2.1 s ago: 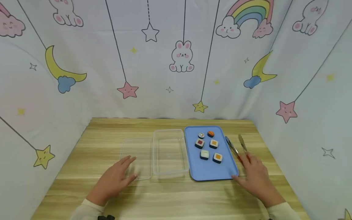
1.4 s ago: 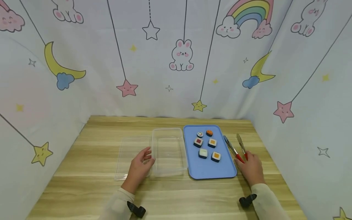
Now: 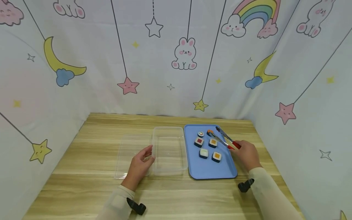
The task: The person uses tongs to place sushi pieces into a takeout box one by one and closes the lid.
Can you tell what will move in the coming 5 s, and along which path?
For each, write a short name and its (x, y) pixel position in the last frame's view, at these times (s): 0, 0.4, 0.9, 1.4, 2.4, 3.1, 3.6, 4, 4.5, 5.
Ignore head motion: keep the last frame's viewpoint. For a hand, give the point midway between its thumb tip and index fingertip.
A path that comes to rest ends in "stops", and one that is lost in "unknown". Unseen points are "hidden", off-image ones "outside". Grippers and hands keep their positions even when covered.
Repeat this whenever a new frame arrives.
metal tongs with red handles: (230, 144) (228, 142) (228, 139) (207, 130) (181, 139) (196, 127) (221, 135) (221, 139) (220, 139) (218, 133)
small sushi with orange roe topping: (210, 133) (210, 133) (209, 130) (185, 123) (161, 141) stops
small round white sushi roll: (201, 134) (201, 134) (201, 134) (201, 134) (201, 134) (201, 134) (201, 134) (201, 134) (200, 134) (197, 126)
right hand: (228, 145) (226, 143) (224, 140) (205, 133) (179, 140) (194, 129) (217, 137) (217, 141) (217, 141) (214, 135)

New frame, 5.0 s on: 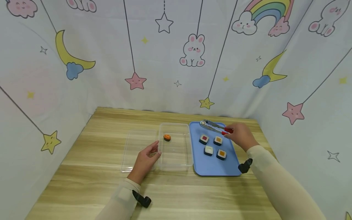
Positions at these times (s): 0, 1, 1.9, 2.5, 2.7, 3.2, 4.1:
metal tongs with red handles: (224, 131) (204, 133) (194, 134) (192, 133) (199, 128) (233, 136) (241, 148)
small round white sushi roll: (203, 123) (180, 129) (174, 138) stops
right hand: (220, 133) (201, 135) (192, 137) (190, 135) (196, 130) (229, 137) (237, 149)

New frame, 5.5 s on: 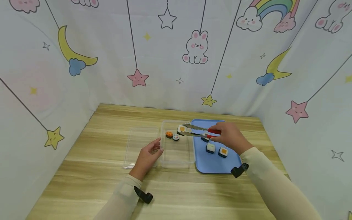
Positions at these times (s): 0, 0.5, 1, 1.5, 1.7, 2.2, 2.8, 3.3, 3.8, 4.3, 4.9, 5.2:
metal tongs with red handles: (208, 133) (193, 138) (191, 138) (210, 126) (221, 130) (230, 143) (229, 144) (229, 142) (220, 135) (204, 138) (198, 137) (199, 136)
square sushi with orange center: (182, 130) (169, 141) stops
square sushi with red center: (206, 138) (206, 138) (206, 138) (206, 138) (206, 138) (206, 138) (207, 136) (206, 134) (194, 128) (179, 137) (176, 140) (178, 140)
right hand: (206, 135) (190, 139) (189, 139) (208, 128) (218, 132) (227, 144) (226, 145) (226, 143) (217, 137) (201, 140) (196, 139) (197, 138)

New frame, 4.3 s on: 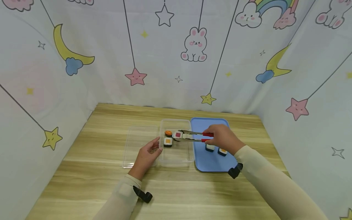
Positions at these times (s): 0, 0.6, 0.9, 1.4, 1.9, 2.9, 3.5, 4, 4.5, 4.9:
metal tongs with red handles: (203, 137) (197, 136) (198, 135) (197, 137) (196, 136) (249, 160) (249, 163) (248, 154) (219, 141) (200, 143)
square sushi with orange center: (222, 152) (222, 152) (222, 152) (222, 152) (222, 152) (222, 152) (224, 150) (222, 139) (191, 131) (173, 141)
right hand: (200, 139) (195, 138) (196, 137) (196, 140) (195, 138) (245, 160) (245, 164) (245, 154) (216, 142) (197, 144)

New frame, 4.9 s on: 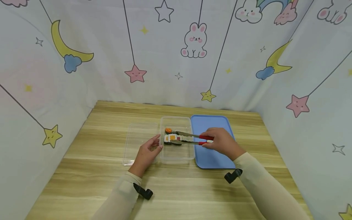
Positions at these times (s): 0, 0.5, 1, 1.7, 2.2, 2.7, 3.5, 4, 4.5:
metal tongs with red handles: (200, 140) (191, 141) (190, 142) (216, 131) (237, 154) (235, 154) (228, 141) (208, 140) (201, 138)
square sushi with orange center: (173, 139) (168, 146) stops
square sushi with pale green center: (210, 144) (210, 144) (210, 144) (210, 144) (210, 144) (211, 143) (202, 130) (181, 138) (177, 146)
right hand: (197, 141) (189, 143) (188, 143) (214, 133) (234, 154) (232, 155) (226, 143) (206, 142) (199, 140)

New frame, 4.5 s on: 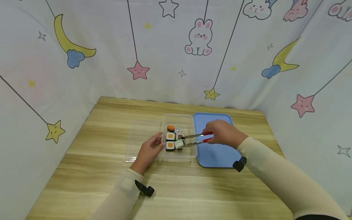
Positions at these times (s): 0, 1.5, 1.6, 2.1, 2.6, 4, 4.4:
metal tongs with red handles: (203, 137) (251, 141) (254, 145) (254, 148) stops
clear plastic lid: (145, 141) (145, 141) (145, 141) (145, 141) (145, 141) (142, 137) (136, 129)
left hand: (161, 137) (162, 137) (161, 137) (162, 137) (141, 130) (127, 129) (117, 124)
right hand: (201, 140) (246, 141) (248, 145) (246, 151) (207, 137) (141, 143) (142, 136)

